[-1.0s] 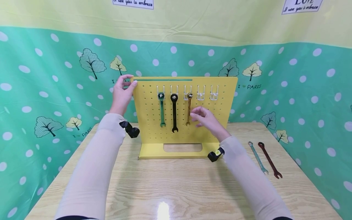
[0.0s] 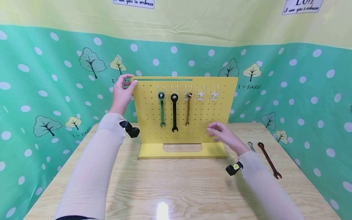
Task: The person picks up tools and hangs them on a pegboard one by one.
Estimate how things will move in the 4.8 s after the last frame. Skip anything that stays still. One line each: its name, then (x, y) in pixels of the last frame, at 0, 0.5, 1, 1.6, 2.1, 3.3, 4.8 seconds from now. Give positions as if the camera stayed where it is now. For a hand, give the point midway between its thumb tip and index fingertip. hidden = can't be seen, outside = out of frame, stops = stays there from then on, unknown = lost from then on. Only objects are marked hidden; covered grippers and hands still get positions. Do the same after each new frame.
silver wrench: (253, 150) (253, 150) (253, 150) (253, 150) (253, 150) (255, 156) (257, 157)
right hand: (207, 129) (225, 141) (244, 147) (256, 152) (258, 156) (257, 160) (258, 155)

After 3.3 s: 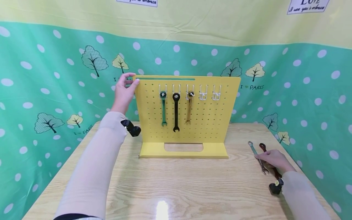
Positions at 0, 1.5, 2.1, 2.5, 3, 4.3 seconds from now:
silver wrench: (258, 158) (260, 158) (260, 157) (255, 153) (245, 148) (214, 123)
right hand: (259, 161) (260, 156) (260, 154) (255, 152) (244, 147) (213, 123)

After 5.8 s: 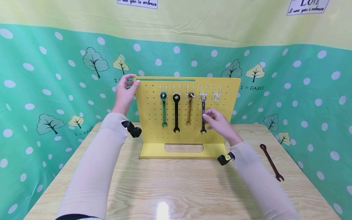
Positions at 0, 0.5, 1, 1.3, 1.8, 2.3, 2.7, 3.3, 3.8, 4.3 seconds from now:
right hand: (202, 115) (201, 114) (201, 115) (202, 115) (204, 118) (211, 124) (221, 131) (246, 140) (265, 148) (271, 152)

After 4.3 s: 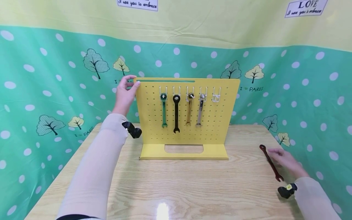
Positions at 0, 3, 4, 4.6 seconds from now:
red wrench: (271, 163) (271, 161) (268, 155) (255, 145)
right hand: (270, 152) (267, 158) (264, 151) (251, 141)

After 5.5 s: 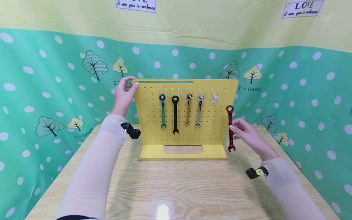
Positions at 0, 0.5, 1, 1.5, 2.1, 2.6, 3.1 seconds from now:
red wrench: (230, 128) (222, 120) (218, 119) (216, 117) (213, 114) stops
right hand: (229, 126) (221, 118) (216, 116) (215, 116) (212, 114) (213, 114) (216, 116)

